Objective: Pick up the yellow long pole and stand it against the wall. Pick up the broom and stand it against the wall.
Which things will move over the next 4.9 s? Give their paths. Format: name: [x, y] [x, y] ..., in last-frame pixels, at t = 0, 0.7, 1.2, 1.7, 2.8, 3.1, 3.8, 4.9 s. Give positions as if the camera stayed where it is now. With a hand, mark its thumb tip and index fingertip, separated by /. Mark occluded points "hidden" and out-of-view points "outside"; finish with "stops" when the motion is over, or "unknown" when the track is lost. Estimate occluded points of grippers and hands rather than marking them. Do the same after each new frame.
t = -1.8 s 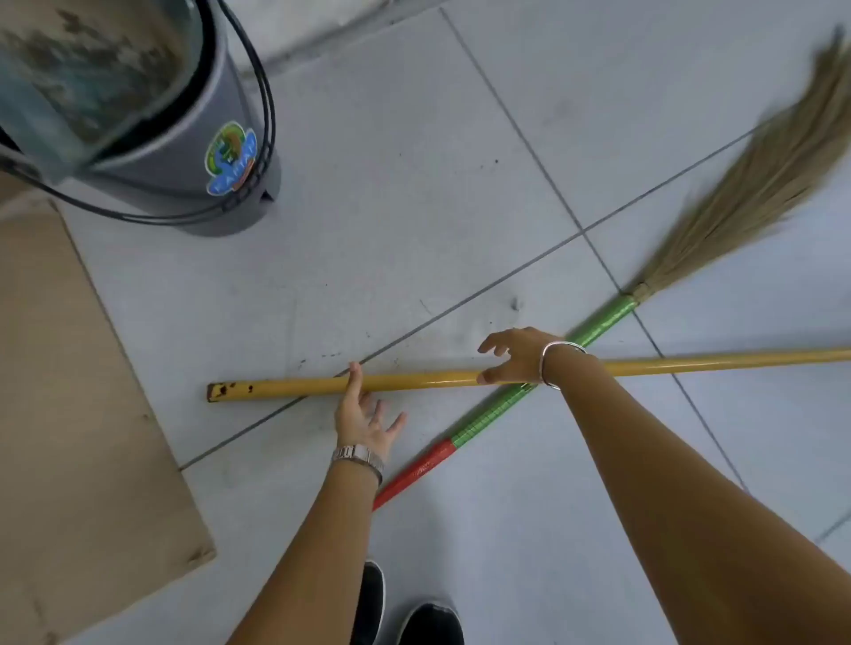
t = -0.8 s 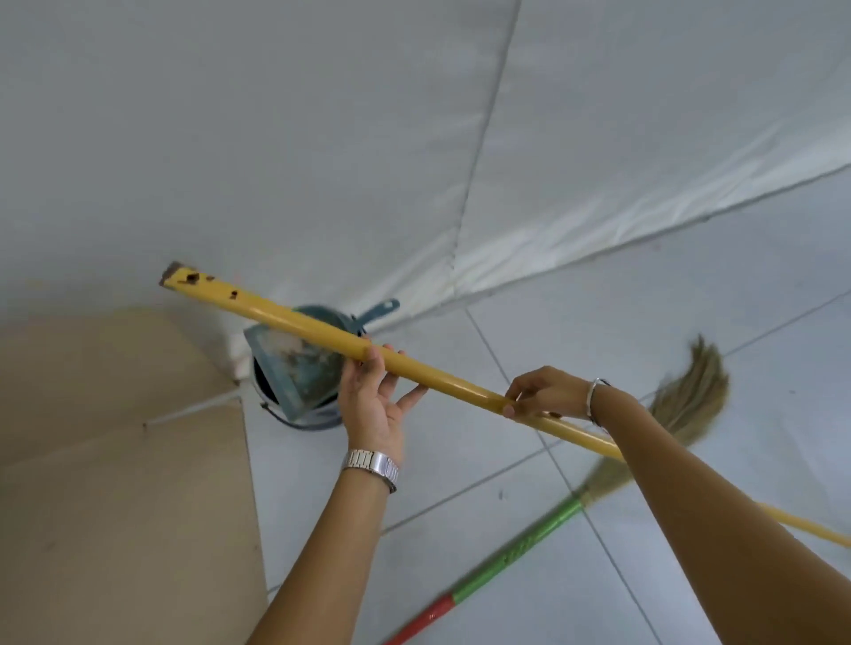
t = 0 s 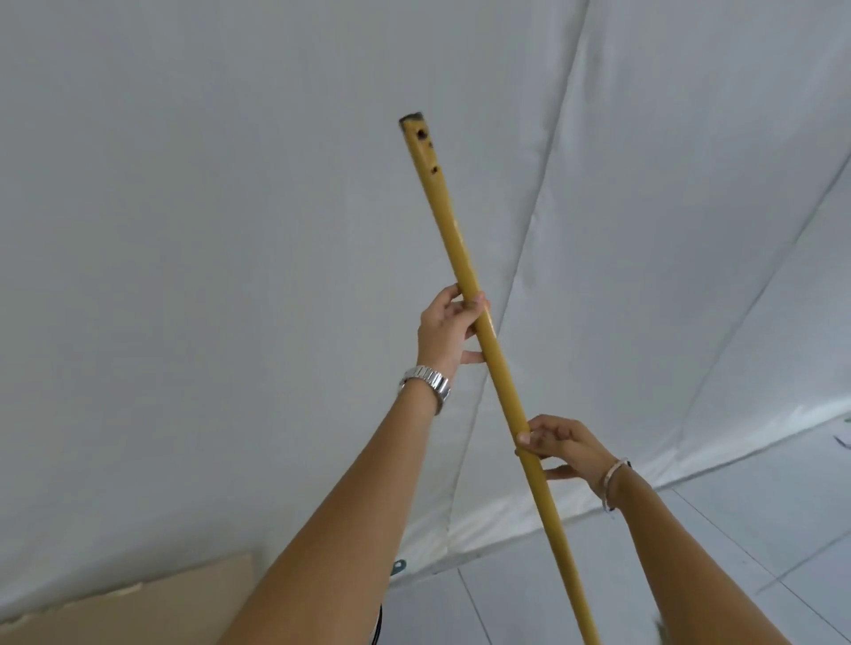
yellow long pole with blue mop head: [535, 472] [299, 332] outside outside outside outside outside outside
left hand: [484, 297]/[478, 290] outside outside outside outside outside outside outside
right hand: [517, 440]/[520, 442] [290, 240]/[305, 252] outside outside outside outside outside/[58, 255] outside

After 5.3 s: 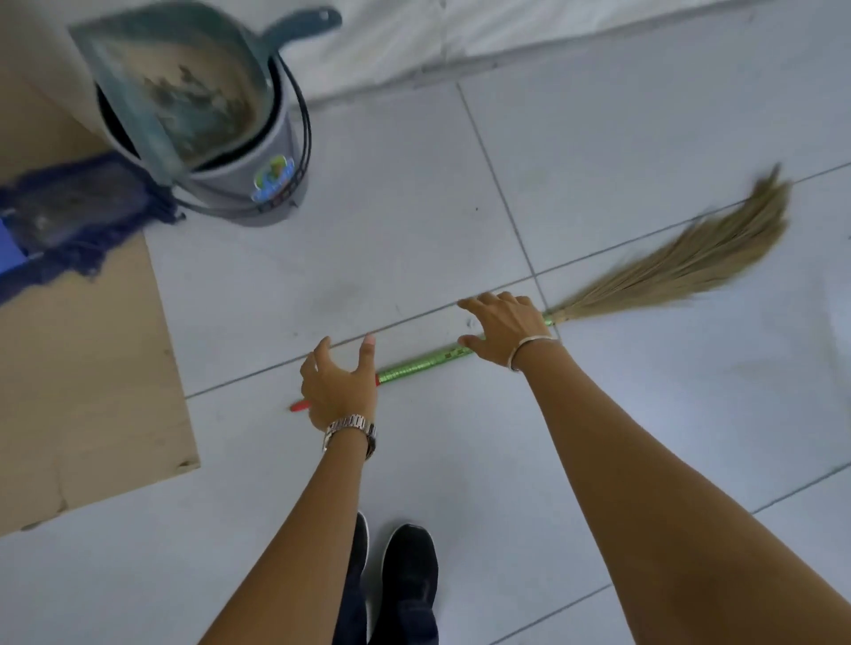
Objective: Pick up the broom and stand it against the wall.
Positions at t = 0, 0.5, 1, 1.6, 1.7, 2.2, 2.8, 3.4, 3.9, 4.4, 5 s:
straw broom with red and green handle: [549, 319] [549, 319] [513, 309] [258, 61] outside hidden hidden hidden hidden hidden hidden
left hand: [369, 336]/[327, 338] [359, 374]/[360, 393] [311, 318]/[288, 325] unknown
right hand: [460, 335]/[461, 297] [439, 361]/[433, 343] [411, 327]/[407, 311] outside outside unknown

